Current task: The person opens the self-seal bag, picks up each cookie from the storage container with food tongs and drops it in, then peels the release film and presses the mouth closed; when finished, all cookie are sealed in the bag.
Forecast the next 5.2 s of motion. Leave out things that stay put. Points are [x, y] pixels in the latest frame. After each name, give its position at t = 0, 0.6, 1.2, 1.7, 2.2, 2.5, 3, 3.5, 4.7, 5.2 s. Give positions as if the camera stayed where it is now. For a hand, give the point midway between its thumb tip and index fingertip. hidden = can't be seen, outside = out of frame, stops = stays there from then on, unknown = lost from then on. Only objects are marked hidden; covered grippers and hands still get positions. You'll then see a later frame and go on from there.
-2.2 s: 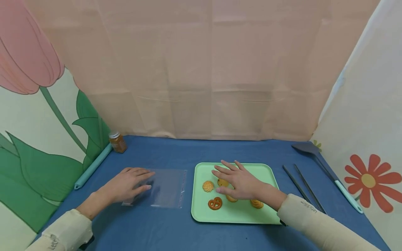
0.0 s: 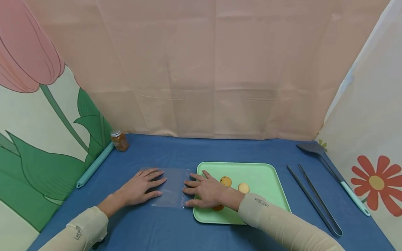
clear self-seal bag: [163, 187] [163, 182] [162, 180] stops
left hand: [162, 186] [160, 183] [156, 181] [155, 179] stops

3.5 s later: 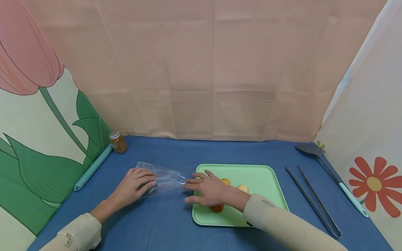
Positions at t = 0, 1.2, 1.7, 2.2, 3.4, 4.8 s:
metal food tongs: [314, 201] [314, 201] [312, 198] [313, 198] [298, 175] [257, 183]
right hand: [182, 193] [305, 189] [307, 198] [309, 200] [292, 174] [254, 185]

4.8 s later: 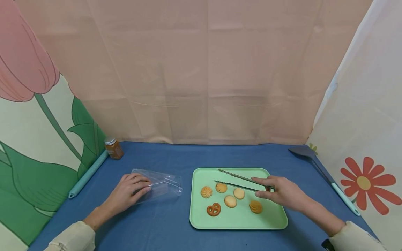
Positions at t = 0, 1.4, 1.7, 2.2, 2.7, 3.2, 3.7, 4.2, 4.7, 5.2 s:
metal food tongs: [253, 184] [239, 195] [239, 194] [240, 195] [240, 196] [240, 196] [240, 195] [234, 191] [225, 191] [216, 191]
ridged round cookie: [207, 192] [207, 192] [207, 192] [207, 192] [206, 192] [207, 192] [207, 190] [201, 187] [190, 187] [181, 189]
right hand: [250, 187] [237, 195] [236, 196] [236, 197] [238, 197] [238, 197] [238, 196] [233, 193] [222, 192] [212, 192]

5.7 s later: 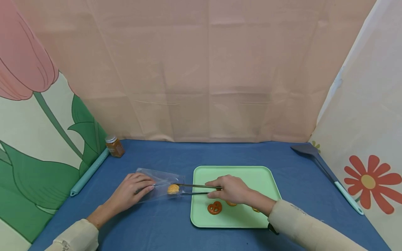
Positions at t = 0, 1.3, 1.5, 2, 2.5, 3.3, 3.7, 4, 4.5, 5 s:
metal food tongs: [208, 190] [184, 188] [182, 188] [180, 187] [182, 187] [205, 187] [225, 185] [233, 188] [244, 200] [248, 207]
ridged round cookie: [173, 189] [152, 191] stops
right hand: [203, 191] [178, 190] [177, 189] [175, 189] [177, 190] [202, 189] [223, 187] [234, 190] [245, 201] [249, 207]

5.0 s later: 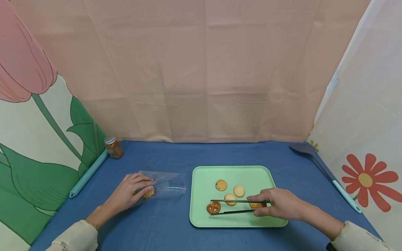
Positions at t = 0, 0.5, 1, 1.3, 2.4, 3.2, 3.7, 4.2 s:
metal food tongs: [247, 206] [247, 206] [247, 206] [247, 206] [239, 198] [225, 189] [216, 187] [207, 189]
pretzel-shaped cookie: [214, 208] [214, 208] [213, 208] [213, 208] [205, 198] [191, 188] [183, 186] [174, 190]
right hand: [247, 207] [248, 207] [249, 207] [249, 208] [241, 199] [225, 190] [214, 188] [204, 190]

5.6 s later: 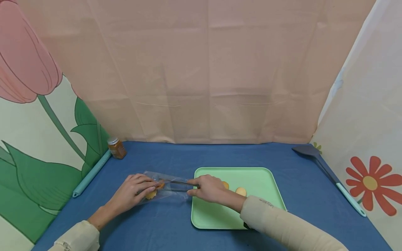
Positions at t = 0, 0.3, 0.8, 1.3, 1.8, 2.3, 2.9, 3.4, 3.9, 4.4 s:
metal food tongs: [188, 188] [187, 187] [185, 186] [185, 186] [188, 187] [201, 192] [218, 190] [242, 190] [252, 192] [256, 193]
right hand: [184, 189] [182, 187] [179, 187] [179, 187] [182, 188] [197, 193] [218, 191] [241, 191] [250, 193] [253, 194]

